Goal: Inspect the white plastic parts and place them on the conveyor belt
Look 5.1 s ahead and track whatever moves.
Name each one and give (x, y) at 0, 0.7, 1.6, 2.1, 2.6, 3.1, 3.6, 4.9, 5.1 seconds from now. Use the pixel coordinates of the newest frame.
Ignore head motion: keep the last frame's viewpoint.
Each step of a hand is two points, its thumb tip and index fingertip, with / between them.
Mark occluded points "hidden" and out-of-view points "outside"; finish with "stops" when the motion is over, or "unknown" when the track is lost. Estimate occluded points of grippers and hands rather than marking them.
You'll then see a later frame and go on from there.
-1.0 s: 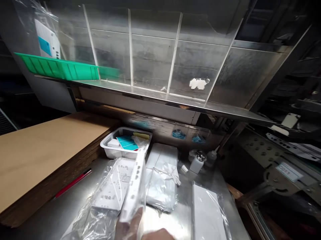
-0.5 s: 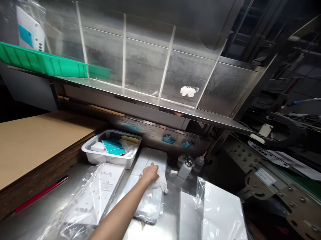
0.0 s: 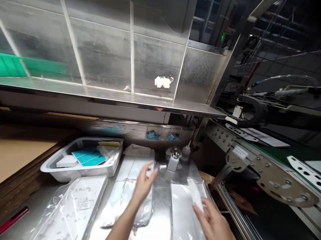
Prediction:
white plastic panel in clear bag: (197, 199) (181, 204) (181, 194) stops
white plastic panel with perforated edge: (308, 172) (308, 172) (308, 172) (311, 157) (146, 215) (139, 219) (134, 225) (151, 205) (146, 205)
left hand: (154, 167)/(152, 161) (175, 205)/(168, 200) unknown
right hand: (194, 208)/(194, 204) (195, 202)/(191, 193) outside outside (145, 183)/(143, 181) (165, 187)/(160, 186) (158, 205)/(153, 204) (148, 223)/(134, 211) (159, 201)/(150, 200)

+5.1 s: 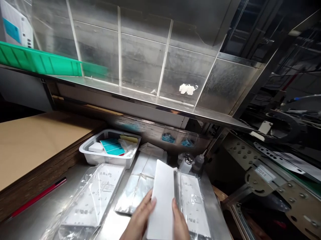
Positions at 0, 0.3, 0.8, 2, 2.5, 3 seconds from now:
white plastic panel with perforated edge: (162, 200) (156, 202) (155, 208) hidden (146, 189) (146, 183)
left hand: (154, 201)/(155, 186) (146, 192)/(154, 196) (148, 196)/(151, 208) unknown
right hand: (173, 199)/(163, 197) (163, 209)/(162, 203) (157, 218)/(157, 214) unknown

